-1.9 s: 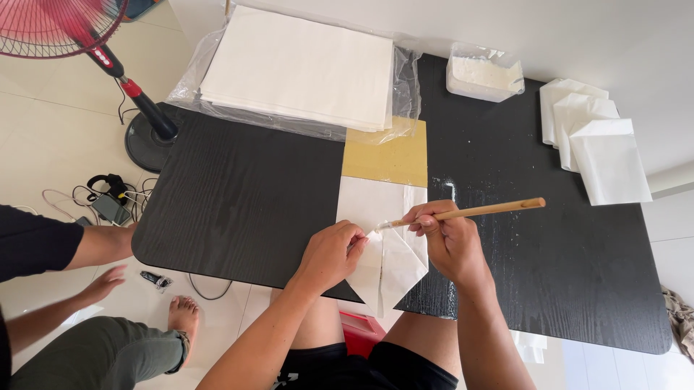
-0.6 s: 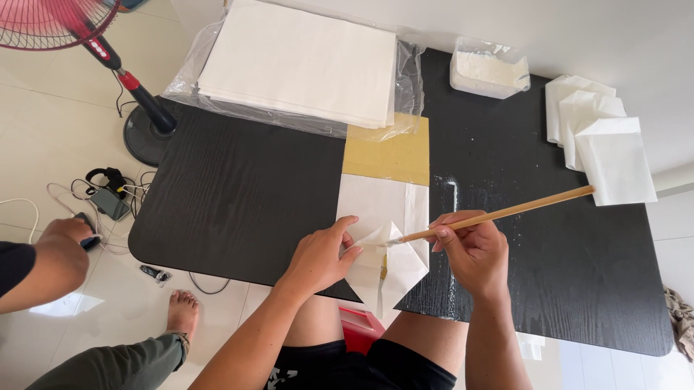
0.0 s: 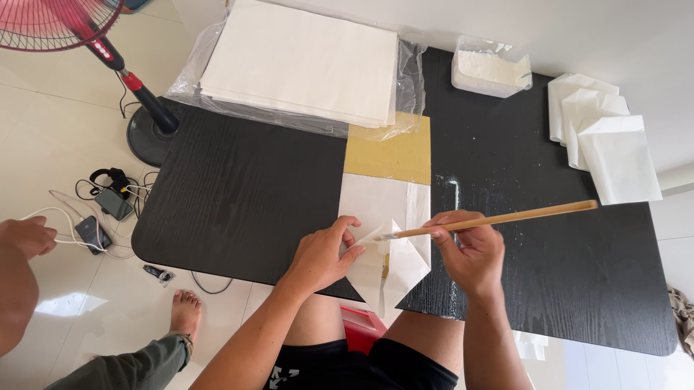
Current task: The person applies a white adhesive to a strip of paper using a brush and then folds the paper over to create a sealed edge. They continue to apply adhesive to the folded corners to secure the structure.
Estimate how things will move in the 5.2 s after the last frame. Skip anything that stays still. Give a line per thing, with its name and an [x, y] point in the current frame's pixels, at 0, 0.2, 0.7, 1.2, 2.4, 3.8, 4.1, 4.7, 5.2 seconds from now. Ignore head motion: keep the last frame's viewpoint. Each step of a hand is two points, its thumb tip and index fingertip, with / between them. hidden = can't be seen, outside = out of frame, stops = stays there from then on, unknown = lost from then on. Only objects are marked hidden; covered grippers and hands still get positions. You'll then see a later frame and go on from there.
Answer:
wooden glue brush: [488, 221] [482, 226] [477, 235] [472, 234] [498, 210] [483, 202] [521, 205] [512, 206] [500, 206]
left hand: [354, 254]/[358, 225] [354, 254]/[357, 228] [356, 255]/[352, 230] [357, 255]/[353, 231] [356, 255]/[354, 235] [355, 255]/[354, 235] stops
right hand: [428, 226]/[440, 225] [426, 226]/[437, 226] [420, 229]/[434, 229] [417, 231]/[429, 230] [443, 219]/[451, 217] [439, 214]/[447, 212] [464, 207]/[470, 206] [459, 216]/[465, 214] [456, 217]/[461, 216]

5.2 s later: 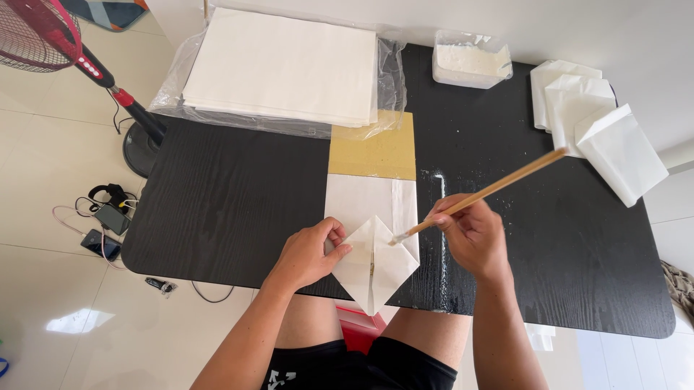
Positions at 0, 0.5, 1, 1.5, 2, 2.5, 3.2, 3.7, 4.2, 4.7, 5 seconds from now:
wooden glue brush: [478, 196] [481, 199] [498, 194] [457, 192] [460, 190] [449, 196] [464, 198] [442, 196] [445, 203] [492, 200] [454, 191]
right hand: [436, 210]/[442, 208] [436, 210]/[441, 209] [445, 206]/[447, 205] [418, 208]/[421, 205] [416, 206]/[422, 203] [406, 214]/[414, 207] [414, 208]/[421, 205] [401, 210]/[408, 204] [396, 218]/[407, 208] [433, 201]/[438, 199] [413, 206]/[417, 202]

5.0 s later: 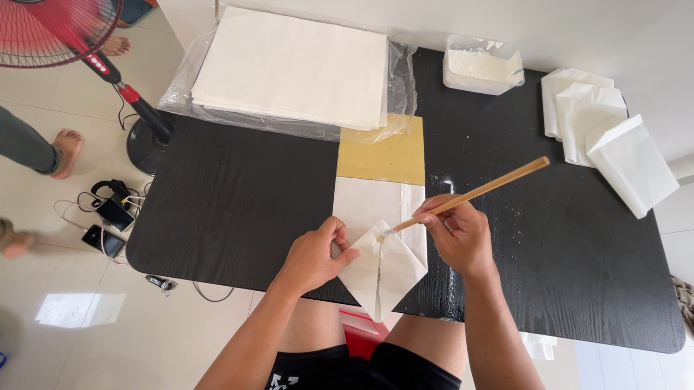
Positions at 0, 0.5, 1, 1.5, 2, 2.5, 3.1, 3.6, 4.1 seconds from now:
wooden glue brush: [465, 198] [473, 199] [496, 200] [497, 200] [485, 201] [490, 200] [456, 196] [473, 209] [491, 204]
right hand: [422, 213]/[427, 208] [427, 216]/[431, 213] [444, 213]/[448, 209] [447, 211]/[450, 210] [443, 215]/[447, 214] [449, 221]/[450, 216] [415, 214]/[416, 206] [418, 224]/[431, 215] [437, 208]/[450, 206]

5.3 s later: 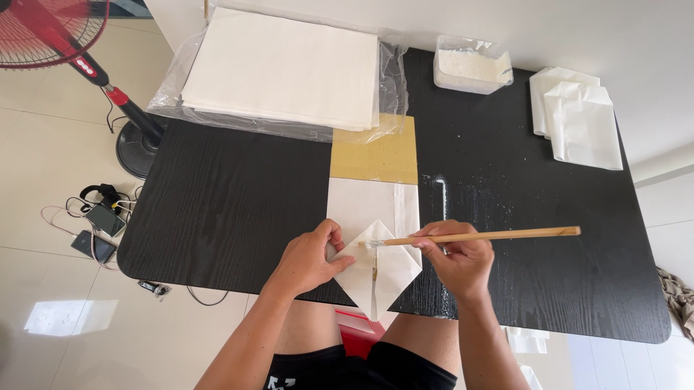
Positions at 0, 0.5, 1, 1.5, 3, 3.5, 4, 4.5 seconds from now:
wooden glue brush: [472, 236] [520, 254] [446, 269] [434, 262] [495, 248] [499, 251] [512, 257] [492, 251]
right hand: [418, 242]/[434, 236] [446, 244]/[460, 245] [398, 260]/[412, 255] [384, 250]/[396, 249] [447, 241]/[457, 245] [449, 243]/[462, 245] [455, 242]/[466, 246] [441, 236]/[450, 240]

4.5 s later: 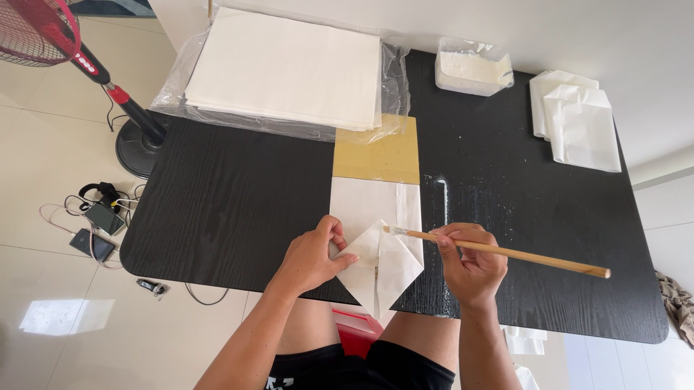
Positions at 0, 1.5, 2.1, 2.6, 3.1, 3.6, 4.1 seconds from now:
wooden glue brush: [496, 250] [457, 206] [457, 211] [490, 206] [501, 206] [555, 142] [531, 90]
left hand: [347, 267]/[341, 241] [349, 264]/[342, 240] [350, 266]/[342, 241] [350, 266]/[343, 241] [350, 266]/[343, 241] [353, 254]/[343, 240] [351, 253]/[342, 243]
right hand: [445, 235]/[454, 239] [413, 216]/[423, 216] [410, 217]/[422, 219] [439, 212]/[447, 215] [446, 203]/[451, 205] [527, 121]/[523, 120] [515, 79]/[516, 72]

